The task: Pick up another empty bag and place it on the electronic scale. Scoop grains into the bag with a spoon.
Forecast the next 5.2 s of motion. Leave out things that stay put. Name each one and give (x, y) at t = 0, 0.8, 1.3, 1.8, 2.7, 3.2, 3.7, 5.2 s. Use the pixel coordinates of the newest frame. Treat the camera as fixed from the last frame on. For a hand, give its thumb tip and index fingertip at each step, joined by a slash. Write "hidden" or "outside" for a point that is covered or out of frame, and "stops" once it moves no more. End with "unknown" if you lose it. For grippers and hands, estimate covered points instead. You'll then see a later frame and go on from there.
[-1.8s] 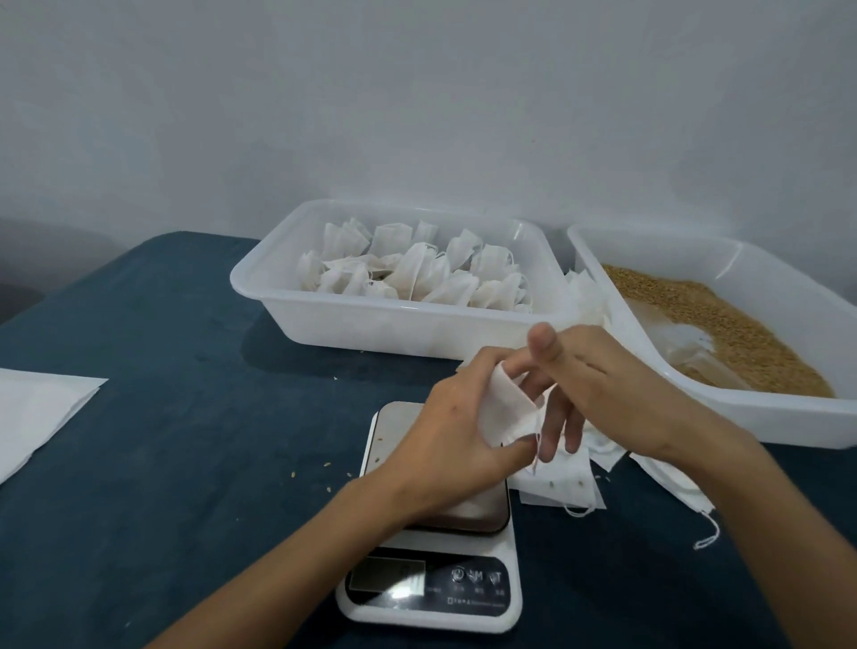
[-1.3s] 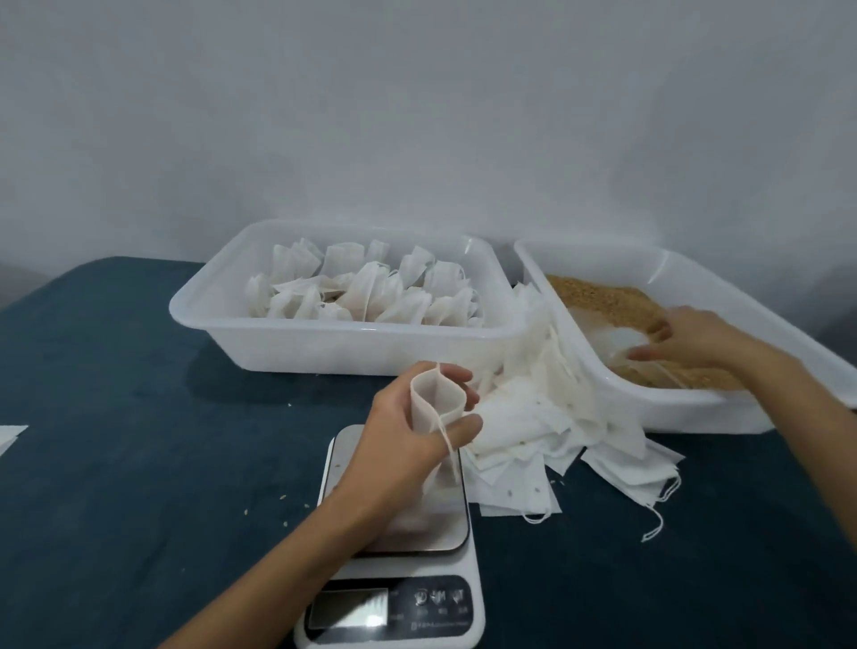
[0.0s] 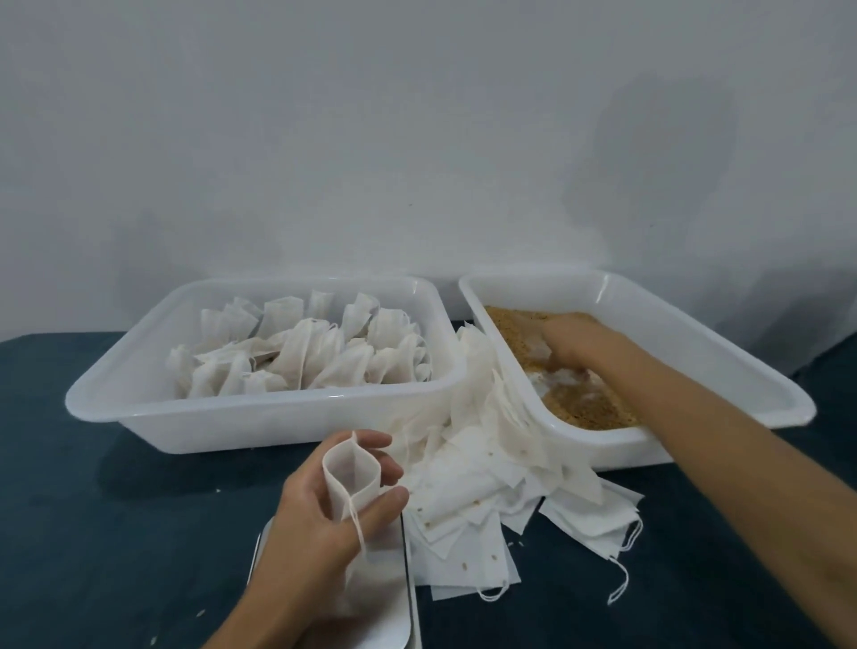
clear plastic scoop: (533, 343) (530, 333) (563, 333) (564, 337) (454, 422) (445, 425) (424, 430) (404, 441)
left hand: (416, 502)/(394, 450) (412, 496)/(389, 447) (406, 498)/(393, 446) (402, 493)/(390, 448) (403, 496)/(385, 451) (405, 500)/(385, 447) (405, 501)/(385, 442) (389, 506)/(369, 454)
right hand: (553, 368)/(552, 352) (554, 349)/(565, 351) (585, 349)/(607, 352) (593, 352)/(612, 361) (524, 413)/(501, 388) (524, 404)/(498, 375) (505, 398)/(481, 373) (486, 407)/(458, 378)

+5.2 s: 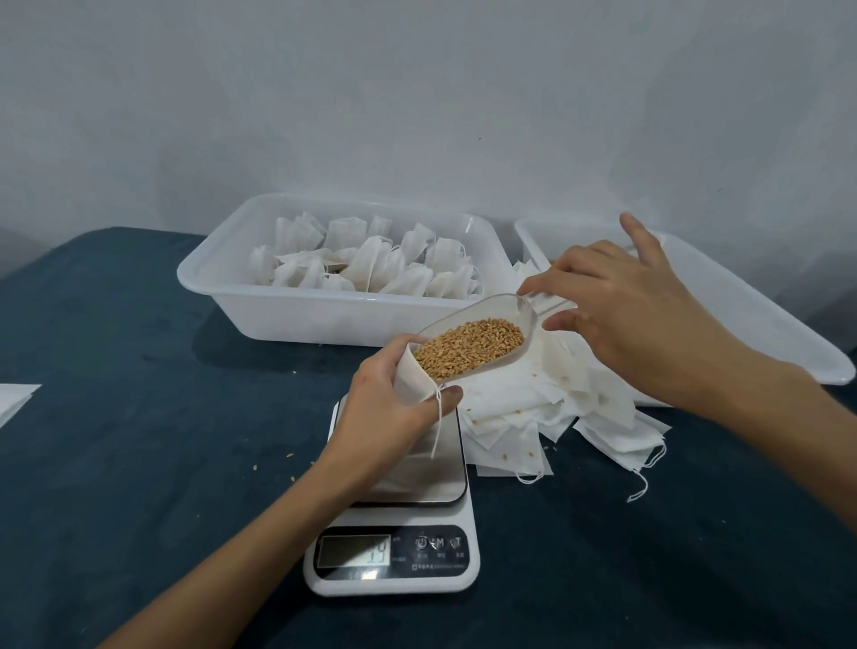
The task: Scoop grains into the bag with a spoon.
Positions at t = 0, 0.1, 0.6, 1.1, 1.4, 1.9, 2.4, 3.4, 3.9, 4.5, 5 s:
right hand: (553, 318)/(530, 291) (553, 318)/(530, 290) (554, 316)/(531, 286) (555, 312)/(531, 284) (554, 312)/(529, 283) (552, 308)/(529, 279) (551, 308)/(528, 279) (553, 307)/(529, 278) (553, 302)/(530, 275) (555, 294)/(532, 265) (552, 291)/(527, 263)

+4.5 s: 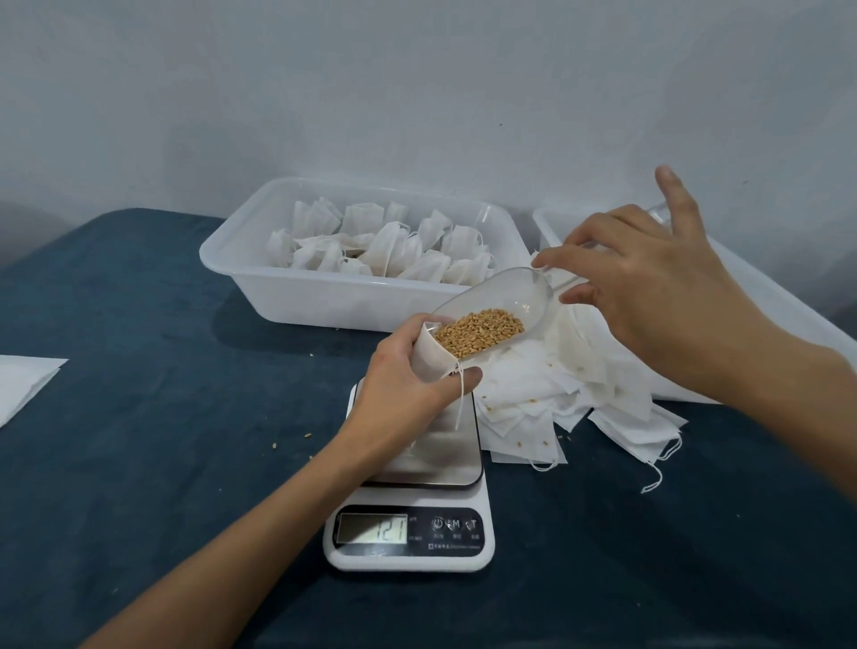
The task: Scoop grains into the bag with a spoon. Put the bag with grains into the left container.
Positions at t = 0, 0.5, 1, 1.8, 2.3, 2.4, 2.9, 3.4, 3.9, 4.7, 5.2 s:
white drawstring filter bag: (435, 364) (431, 363) (431, 364) (421, 369) (377, 254) (384, 240) (399, 191) (403, 221) (415, 226) hidden hidden
white drawstring filter bag: hidden hidden hidden hidden hidden hidden hidden hidden hidden (548, 386) (524, 306)
clear plastic scoop: (493, 316) (489, 315) (493, 317) (590, 267) (638, 312) (639, 312) (712, 338) stops
left hand: (478, 372)/(463, 326) (477, 371)/(458, 325) (477, 369)/(462, 326) (427, 314)/(456, 321) (369, 219)/(398, 229) (373, 199)/(401, 213) (396, 159)/(408, 161) (409, 209)/(396, 220) (412, 207)/(394, 222) (542, 381)/(542, 381) (493, 290)/(488, 302)
right hand: (578, 282)/(555, 252) (575, 279)/(551, 249) (576, 289)/(550, 260) (627, 292)/(624, 271) (667, 333)/(682, 328) (662, 333)/(680, 330) (623, 242)/(608, 263) (630, 242)/(611, 259) (633, 242)/(611, 260) (637, 239)/(615, 259) (640, 213)/(613, 223)

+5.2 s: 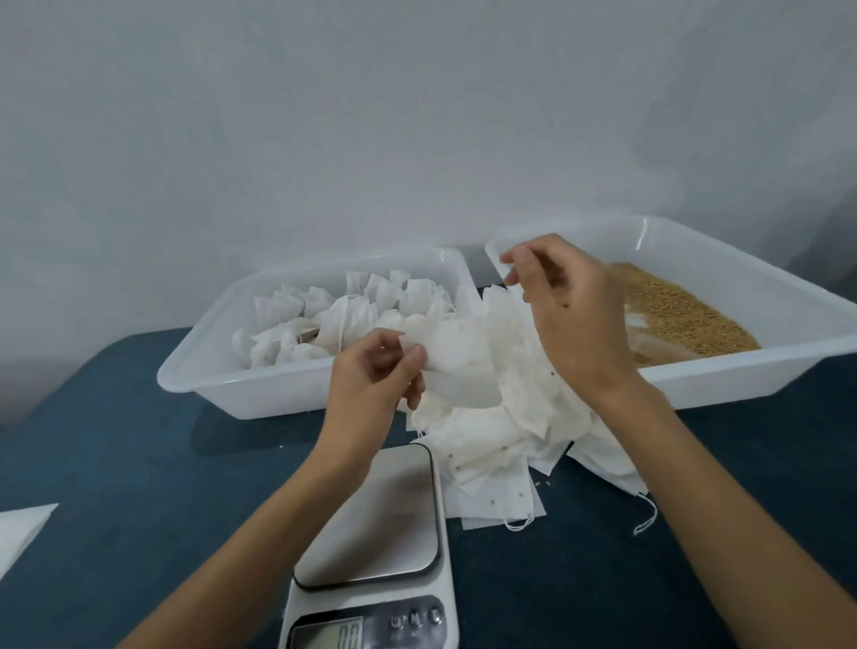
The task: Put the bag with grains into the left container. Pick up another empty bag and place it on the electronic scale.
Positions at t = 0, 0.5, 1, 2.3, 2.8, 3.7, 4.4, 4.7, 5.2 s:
white drawstring filter bag: (453, 359) (383, 368) (398, 386) (392, 383) (392, 369) (381, 390) (390, 387) (404, 377) (380, 417)
left hand: (417, 351)/(415, 364) (347, 382)/(348, 383) (396, 401)/(396, 405) (371, 385)/(370, 367) (350, 376)/(360, 387) (344, 373)/(359, 387) (351, 378)/(370, 382) (340, 370)/(340, 356) (400, 431)/(395, 399)
right hand: (525, 247)/(508, 261) (410, 379)/(418, 389) (399, 386)/(433, 397) (415, 367)/(403, 366) (430, 351)/(425, 365) (391, 387)/(395, 399) (400, 381)/(417, 411) (426, 352)/(424, 381) (384, 353)/(381, 399)

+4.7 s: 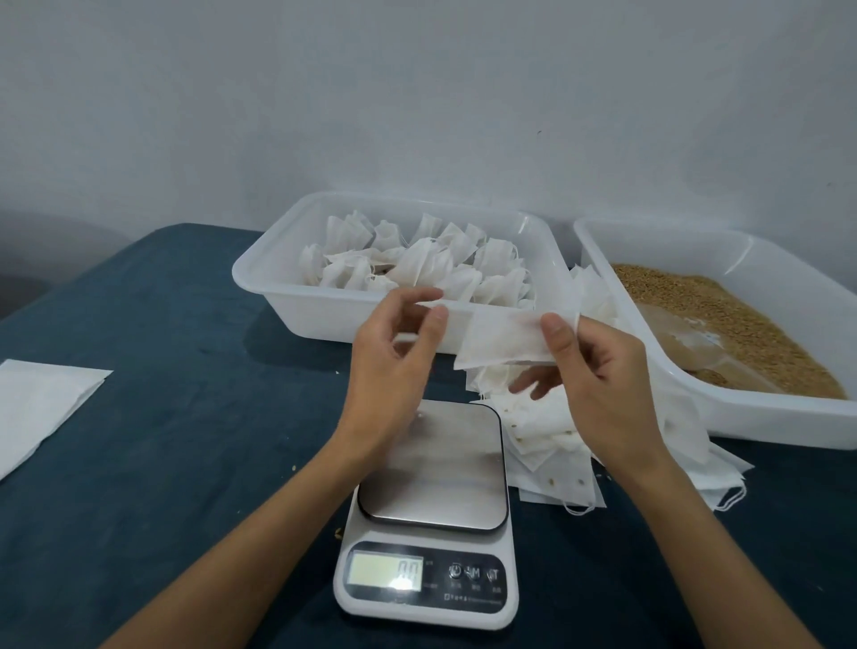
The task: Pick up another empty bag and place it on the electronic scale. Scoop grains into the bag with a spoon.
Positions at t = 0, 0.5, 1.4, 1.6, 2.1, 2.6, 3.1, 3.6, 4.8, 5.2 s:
white drawstring filter bag: (512, 336) (483, 370) (468, 369) (467, 371) (462, 367) (468, 370) (464, 366) (457, 362) (467, 369) (468, 379)
clear plastic scoop: (690, 344) (690, 344) (675, 332) (685, 337) (706, 286) (659, 292) (653, 293) (671, 277) (561, 338) (552, 342)
left hand: (442, 312)/(443, 297) (485, 389)/(488, 355) (520, 387)/(500, 349) (521, 391)/(502, 353) (506, 382)/(495, 353) (511, 385)/(500, 356) (509, 382)/(497, 352) (500, 375)/(491, 346) (510, 385)/(496, 360) (511, 388)/(505, 353)
right hand: (550, 315)/(527, 345) (549, 305)/(496, 352) (694, 376)/(707, 344) (724, 379)/(729, 357) (742, 314)/(732, 307) (707, 312)/(693, 290) (697, 310)/(712, 311) (722, 302)/(736, 288) (652, 342)/(631, 314) (661, 332)/(627, 301)

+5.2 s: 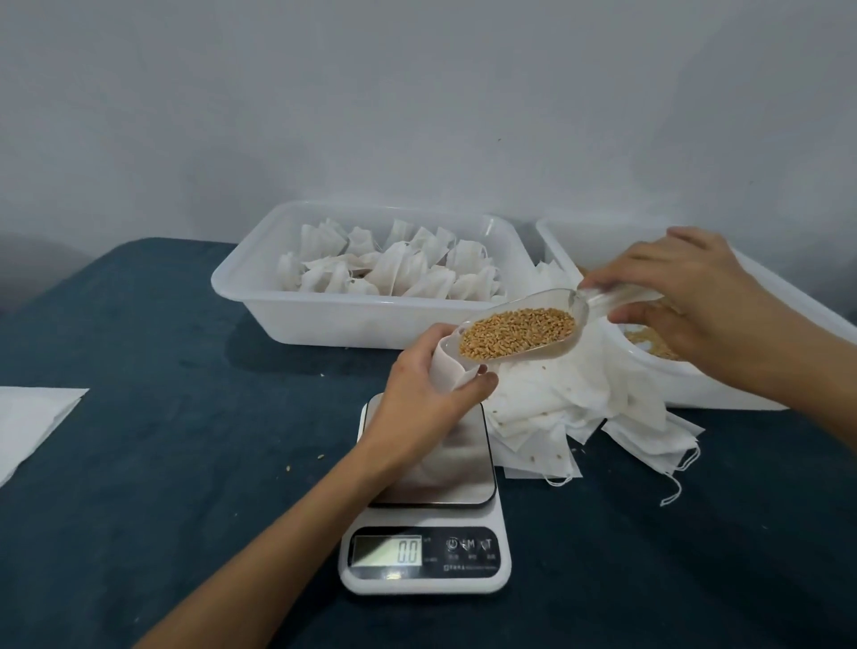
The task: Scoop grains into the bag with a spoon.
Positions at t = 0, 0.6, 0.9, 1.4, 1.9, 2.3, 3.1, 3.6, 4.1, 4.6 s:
right hand: (617, 315)/(587, 289) (606, 318)/(578, 295) (609, 312)/(578, 286) (607, 307)/(575, 284) (610, 304)/(576, 282) (611, 302)/(577, 279) (613, 297)/(581, 273) stops

